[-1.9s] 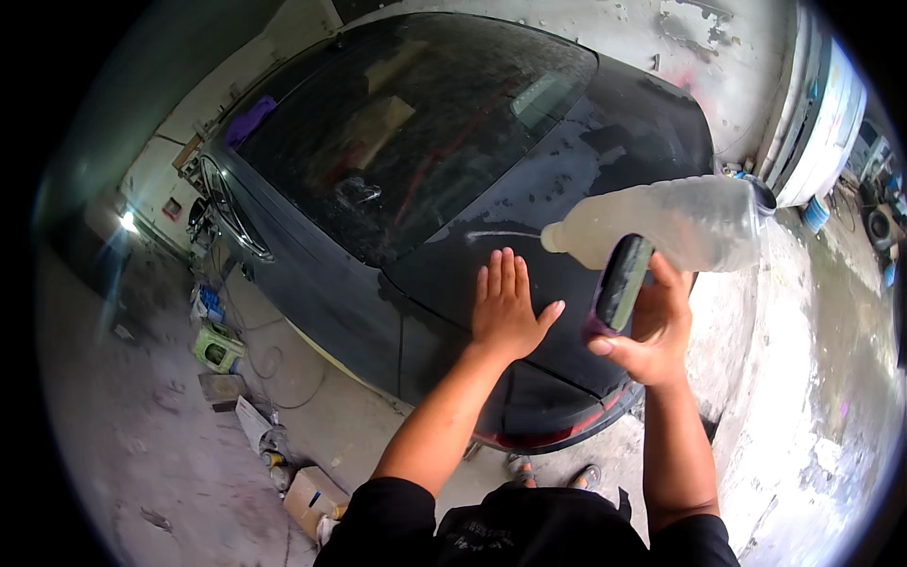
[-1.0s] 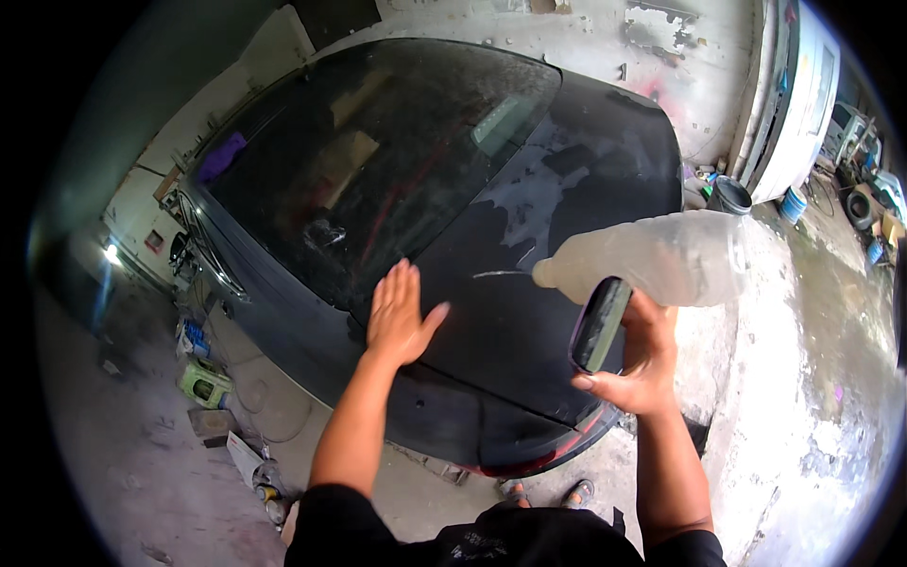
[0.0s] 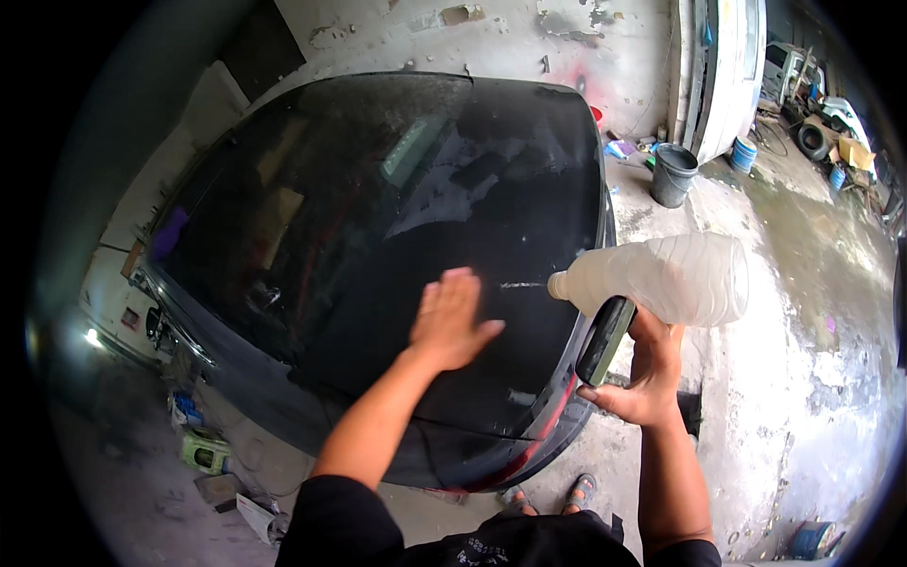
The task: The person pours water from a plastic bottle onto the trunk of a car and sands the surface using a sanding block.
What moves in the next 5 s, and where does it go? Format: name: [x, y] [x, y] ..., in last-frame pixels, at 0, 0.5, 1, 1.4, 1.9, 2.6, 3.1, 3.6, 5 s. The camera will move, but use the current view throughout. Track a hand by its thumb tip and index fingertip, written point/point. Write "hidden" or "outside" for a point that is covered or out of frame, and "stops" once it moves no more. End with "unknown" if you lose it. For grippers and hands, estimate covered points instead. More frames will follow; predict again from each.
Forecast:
clear plastic water bottle: [655, 279] [664, 261] [685, 282] [691, 298] [676, 342] [639, 361] [455, 359] [370, 372] [377, 376]
purple and green sanding block: [604, 342] [614, 317] [636, 338] [641, 367] [626, 418] [599, 448] [490, 481] [546, 403] [529, 393]
left hand: [493, 323]/[468, 276] [533, 246]/[508, 209] [563, 260]/[544, 224] [423, 346]/[394, 306] [562, 415]/[540, 365] [567, 433]/[556, 388] [502, 421]/[483, 359] [420, 398]/[422, 369] [417, 400]/[415, 362]
right hand: [578, 391]/[623, 301] [588, 368]/[633, 281] [612, 386]/[652, 304] [625, 417]/[657, 328] [611, 467]/[641, 378] [593, 494]/[604, 410] [517, 508]/[462, 452] [550, 432]/[532, 396] [537, 419]/[511, 392]

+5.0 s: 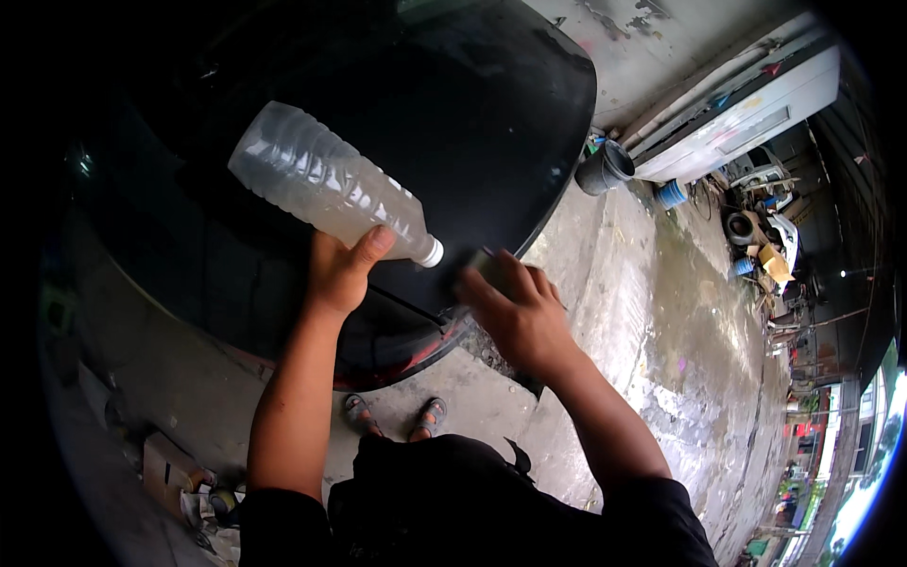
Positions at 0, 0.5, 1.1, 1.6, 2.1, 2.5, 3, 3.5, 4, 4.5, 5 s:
clear plastic water bottle: [332, 183] [337, 179] [336, 175] [338, 178] [341, 174] [343, 175] [348, 174] [347, 173] [331, 181] [342, 185] [564, 181]
purple and green sanding block: [483, 276] [468, 274] [499, 290] [492, 280] [502, 252] [503, 286] [513, 274] [488, 284] [463, 276] [532, 329] [557, 306]
left hand: [383, 229]/[381, 186] [388, 225]/[382, 183] [392, 223]/[385, 183] [394, 227]/[389, 185] [397, 228]/[392, 185] [395, 225]/[392, 181] [404, 233]/[401, 187] [402, 235]/[396, 188] [378, 224]/[376, 184] [388, 230]/[378, 183] [539, 254]/[518, 180]
right hand: [478, 309]/[467, 268] [476, 311]/[454, 273] [501, 325]/[479, 293] [490, 315]/[476, 278] [499, 279]/[490, 242] [495, 314]/[492, 273] [499, 307]/[498, 266] [481, 322]/[474, 280] [459, 313]/[449, 271] [526, 358]/[522, 322] [546, 374]/[569, 266]

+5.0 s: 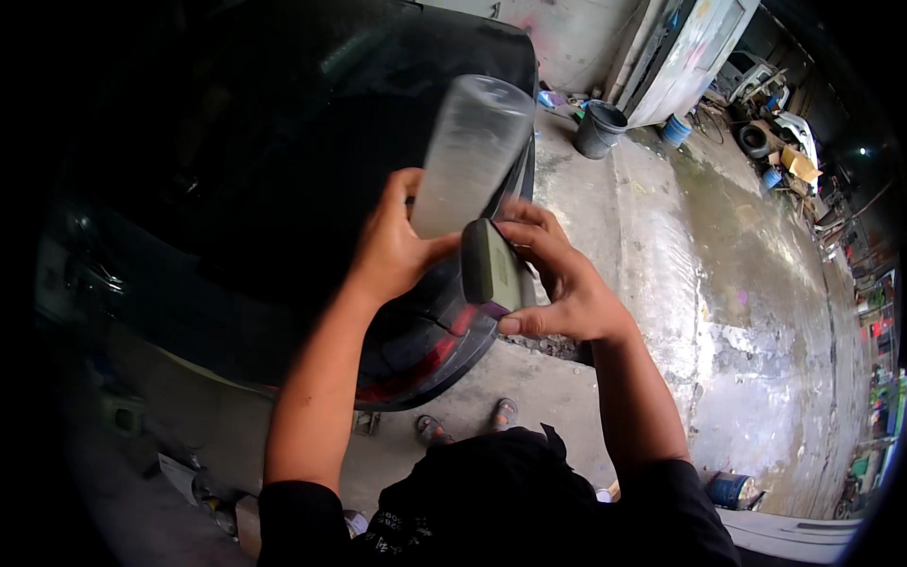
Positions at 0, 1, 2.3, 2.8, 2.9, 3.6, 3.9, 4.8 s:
clear plastic water bottle: [466, 160] [614, 213] [611, 215] [605, 216] [604, 217] [585, 222] [582, 213] [549, 117]
purple and green sanding block: [492, 268] [580, 279] [577, 284] [573, 284] [574, 287] [559, 295] [562, 290] [589, 202]
left hand: [469, 230]/[430, 177] [449, 332]/[446, 274] [446, 340]/[453, 282] unknown
right hand: [501, 333]/[494, 229] [566, 337]/[589, 237] [562, 347]/[586, 243] [556, 344]/[585, 241] [555, 346]/[586, 242] [538, 356]/[569, 248] [534, 357]/[571, 240] [602, 241]/[558, 159]

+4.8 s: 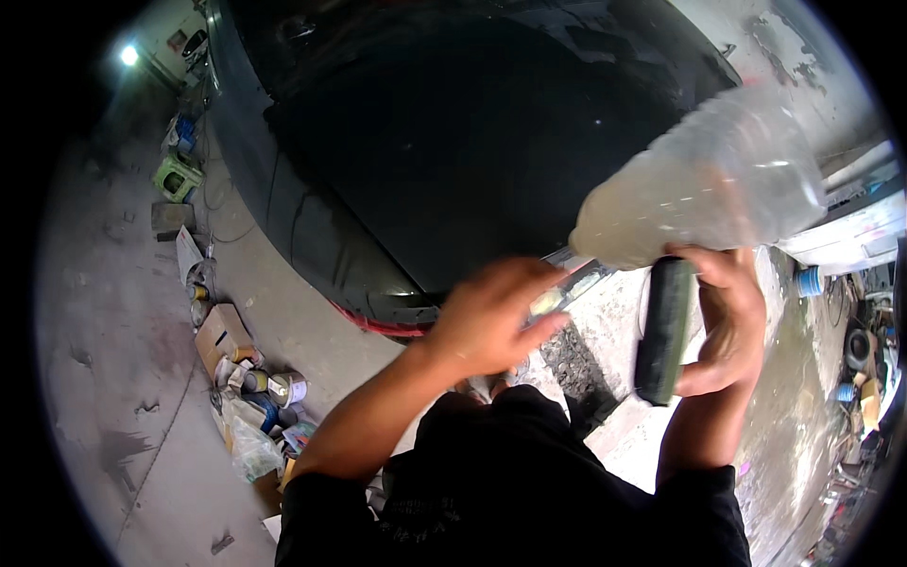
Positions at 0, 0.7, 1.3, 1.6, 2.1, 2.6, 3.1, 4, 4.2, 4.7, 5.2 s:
clear plastic water bottle: [697, 184] [286, 244] [303, 308] [302, 300] [294, 305] [301, 303] [274, 324] [297, 238] [303, 221] [362, 154] [664, 48]
purple and green sanding block: [662, 330] [516, 227] [480, 241] [475, 247] [490, 237] [477, 244] [498, 189] [484, 339] [466, 336] [582, 272] [645, 135]
left hand: [562, 326]/[558, 276] [352, 251]/[330, 222] [355, 298]/[341, 269] [360, 290]/[340, 261] [363, 297]/[341, 271] [362, 294]/[334, 268] [323, 311]/[299, 284] [355, 250]/[342, 218] [373, 238]/[368, 213] [448, 224]/[421, 177] [498, 183]/[468, 102]
right hand: [638, 382]/[668, 248] [540, 261]/[492, 207] [516, 263]/[473, 242] [506, 269]/[466, 254] [514, 266]/[476, 250] [514, 264]/[474, 251] [516, 231]/[470, 141] [504, 331]/[496, 309] [486, 333]/[483, 316] [581, 340]/[579, 230] [644, 207]/[648, 70]

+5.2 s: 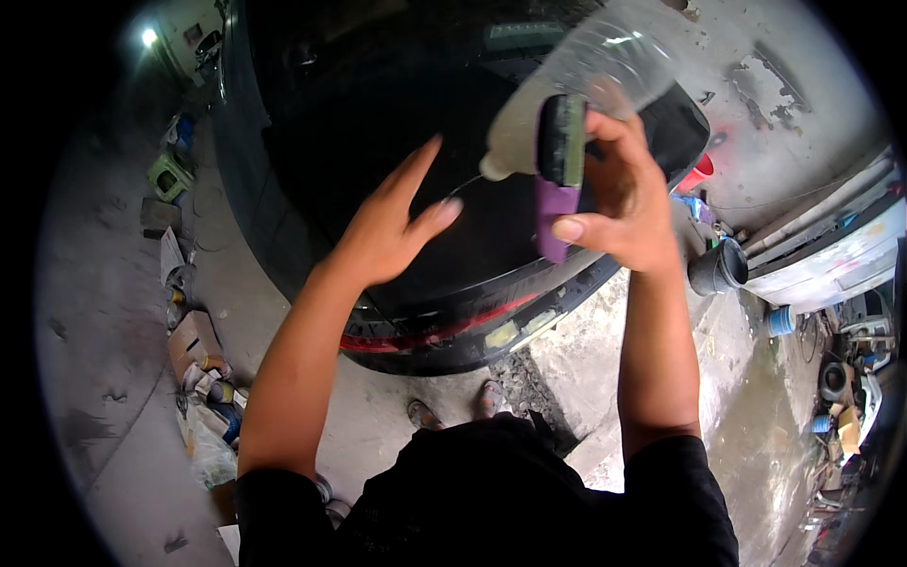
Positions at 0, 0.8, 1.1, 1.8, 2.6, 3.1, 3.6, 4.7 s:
clear plastic water bottle: [581, 94] [765, 191] [734, 142] [590, 34] [732, 131] [747, 134] [728, 98] [729, 102]
purple and green sanding block: [560, 170] [744, 237] [715, 184] [571, 93] [699, 159] [717, 156] [702, 119] [732, 133]
left hand: [447, 214]/[428, 143] [631, 219]/[619, 179] [450, 156]/[408, 125] [403, 165]/[370, 129] [549, 92]/[520, 61] [361, 143]/[332, 115] [444, 112]/[409, 85] [435, 153]/[378, 157]
right hand: [555, 231]/[570, 114] [739, 262]/[755, 207] [715, 211]/[731, 157] [560, 131]/[615, 67] [677, 171]/[732, 152] [693, 170]/[736, 143] [680, 132]/[719, 106] [732, 161]/[734, 117]

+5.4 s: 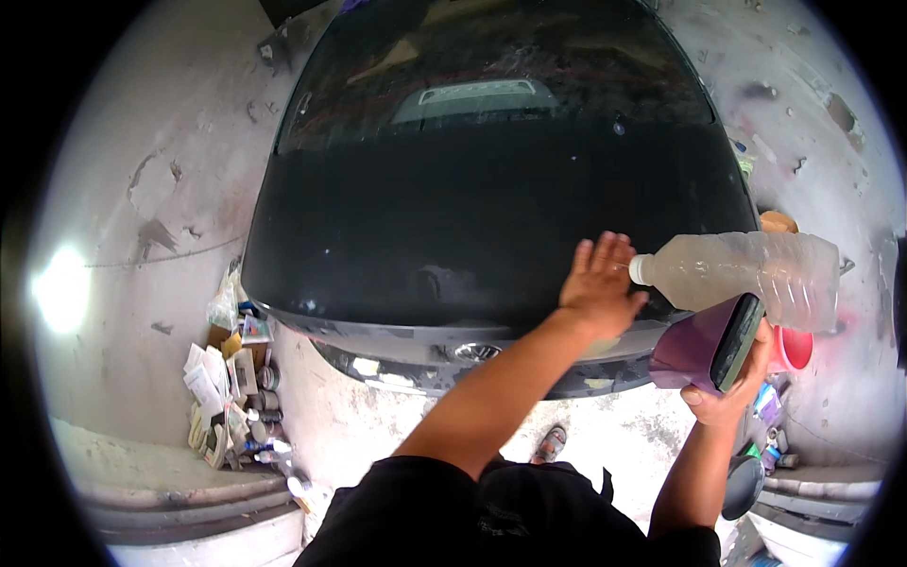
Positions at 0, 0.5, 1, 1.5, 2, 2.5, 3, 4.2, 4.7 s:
clear plastic water bottle: [737, 278] [657, 258] [575, 243] [357, 207] [306, 228] [291, 242] [301, 215] [473, 154] [716, 225]
purple and green sanding block: [709, 346] [631, 345] [571, 333] [370, 287] [325, 301] [312, 313] [319, 291] [448, 229] [661, 286]
left hand: [633, 291]/[614, 242] [347, 283]/[312, 274] [397, 302]/[383, 279] [353, 301]/[323, 286] [262, 292]/[258, 291] [274, 300]/[272, 298] [275, 272]/[258, 272] [330, 169]/[309, 163] [598, 209]/[588, 168]
right hand: [672, 395]/[746, 309] [597, 399]/[671, 294] [539, 408]/[616, 264] [364, 350]/[380, 231] [324, 365]/[333, 250] [315, 375]/[316, 262] [312, 348]/[333, 223] [422, 281]/[490, 182] [609, 314]/[729, 259]

